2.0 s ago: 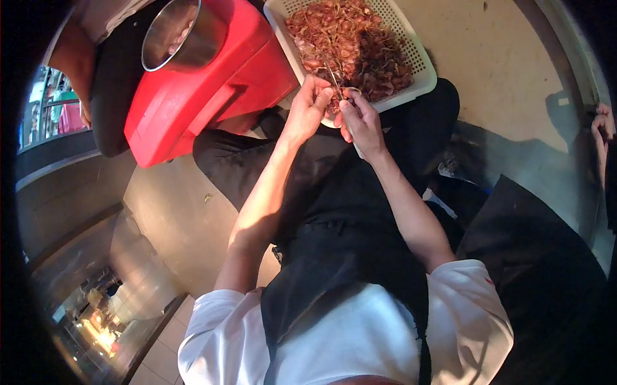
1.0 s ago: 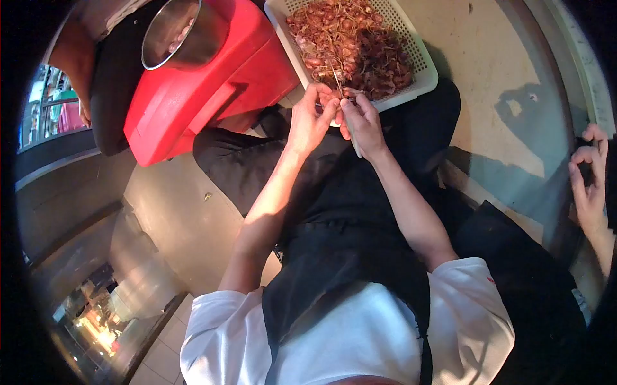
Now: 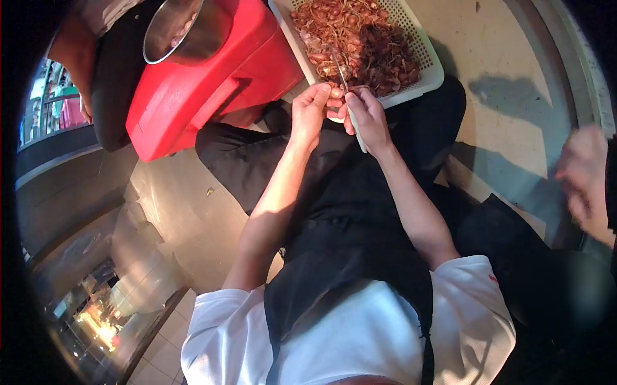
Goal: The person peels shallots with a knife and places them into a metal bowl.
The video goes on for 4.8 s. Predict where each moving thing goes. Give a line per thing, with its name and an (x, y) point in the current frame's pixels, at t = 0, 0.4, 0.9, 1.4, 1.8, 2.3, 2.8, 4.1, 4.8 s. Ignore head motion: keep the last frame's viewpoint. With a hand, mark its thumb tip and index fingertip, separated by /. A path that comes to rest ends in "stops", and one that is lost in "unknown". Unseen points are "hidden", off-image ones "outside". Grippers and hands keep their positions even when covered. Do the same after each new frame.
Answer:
paring knife with pale handle: (347, 94) (347, 94) (341, 88) (336, 92) (338, 89) (346, 88) (355, 83) (348, 89) (333, 97)
right hand: (349, 95)/(343, 96) (350, 95)/(341, 96) (345, 97)/(344, 87) (340, 102)/(342, 87) (341, 101)/(343, 90) (351, 93)/(347, 96) (358, 87)/(355, 79) (353, 96)/(346, 91) (344, 110)/(338, 91)

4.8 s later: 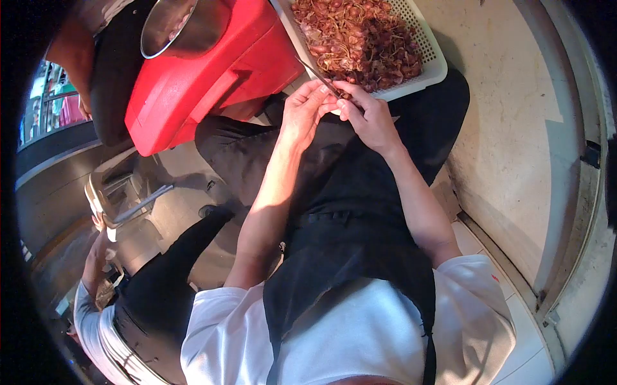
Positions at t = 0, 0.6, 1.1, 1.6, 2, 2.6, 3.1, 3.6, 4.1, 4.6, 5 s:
paring knife with pale handle: (334, 89) (343, 85) (339, 87) (338, 88) (340, 88) (335, 89) (335, 89) (343, 89) (334, 90) (361, 90) (336, 91)
left hand: (322, 87)/(330, 82) (325, 88)/(331, 80) (325, 89)/(327, 81) (328, 91)/(329, 82) (329, 90)/(333, 80) (330, 92)/(330, 79) (330, 92)/(329, 82) (326, 94)/(330, 82) (334, 97)/(333, 84) stops
right hand: (345, 102)/(339, 83) (350, 94)/(343, 84) (349, 99)/(348, 80) (345, 98)/(341, 84) (348, 96)/(340, 86) (346, 103)/(343, 80) (344, 100)/(338, 84) (349, 97)/(343, 85) (346, 103)/(342, 82) (359, 93)/(360, 77) (347, 103)/(342, 87)

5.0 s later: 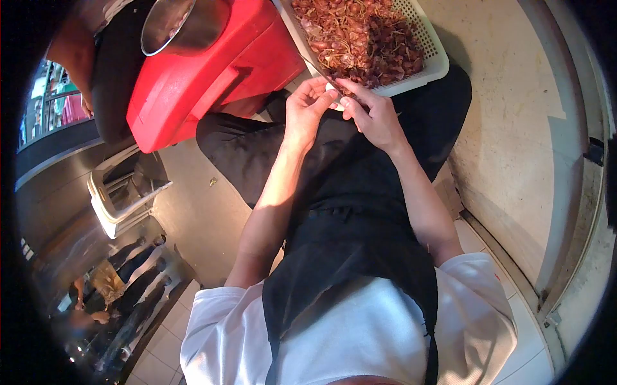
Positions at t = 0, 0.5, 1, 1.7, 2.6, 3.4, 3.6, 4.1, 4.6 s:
paring knife with pale handle: (336, 87) (340, 88) (340, 87) (349, 85) (336, 88) (387, 72) (399, 76) (410, 79) (410, 80)
small shallot: (331, 89) (333, 88) (334, 90) (333, 89) (333, 93) (273, 57) (166, 8) hidden hidden
left hand: (332, 92)/(330, 79) (334, 93)/(333, 80) (336, 94)/(334, 82) (332, 91)/(334, 80) (333, 94)/(334, 84) (271, 61)/(273, 51) (165, 9)/(158, 2) outside outside
right hand: (348, 99)/(343, 83) (350, 99)/(346, 79) (350, 100)/(343, 81) (355, 92)/(346, 82) (347, 101)/(342, 82) (388, 78)/(384, 75) (396, 81)/(398, 70) (407, 83)/(409, 71) (405, 82)/(409, 72)

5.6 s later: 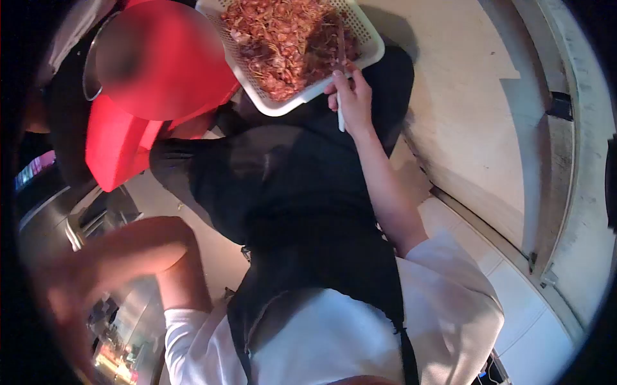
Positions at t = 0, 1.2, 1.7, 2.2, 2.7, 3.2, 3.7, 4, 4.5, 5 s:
paring knife with pale handle: (341, 71) (309, 92) (289, 81) (292, 84) (283, 83) (285, 84) (282, 82) (280, 84) (279, 92) (275, 90)
small shallot: hidden (292, 63) (280, 76) (281, 77) (278, 80) (278, 82) (277, 78) (275, 80) stops
right hand: (336, 74)/(339, 62) (305, 70)/(296, 62) (289, 83)/(289, 70) (293, 83)/(291, 74) (285, 89)/(281, 77) (286, 87)/(280, 81) (283, 85)/(278, 75) (282, 89)/(278, 76) (278, 95)/(274, 79) (275, 94)/(273, 81)

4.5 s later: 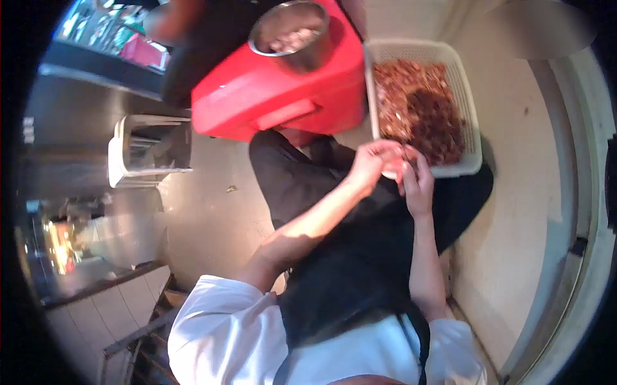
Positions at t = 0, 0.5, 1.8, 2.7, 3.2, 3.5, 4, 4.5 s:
paring knife with pale handle: (405, 162) (404, 159) (404, 162) (422, 159) (412, 155) (402, 152) stops
right hand: (405, 163)/(406, 149) (405, 162)/(405, 150) (405, 162)/(404, 158) (424, 156)/(418, 159) (414, 159)/(414, 151) (403, 164)/(407, 150) (400, 165)/(406, 150) (403, 164)/(401, 150)

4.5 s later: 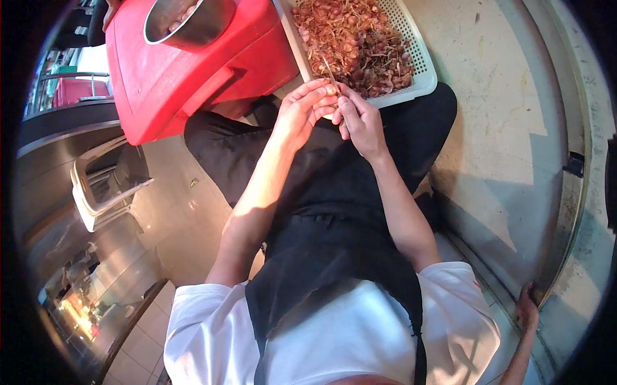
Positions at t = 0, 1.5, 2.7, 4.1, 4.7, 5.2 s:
paring knife with pale handle: (336, 89) (338, 92) (352, 92) (327, 90) (337, 88) (367, 87)
small shallot: (332, 90) (333, 99) (343, 93) (322, 95) (324, 88) (330, 72)
left hand: (321, 90)/(327, 82) (333, 101)/(333, 91) (338, 94)/(341, 89) (324, 93)/(323, 79) (321, 91)/(324, 80) (327, 76)/(331, 65)
right hand: (341, 101)/(336, 87) (339, 97)/(339, 95) (356, 90)/(349, 94) (331, 103)/(336, 88) (340, 96)/(338, 89) (367, 101)/(374, 89)

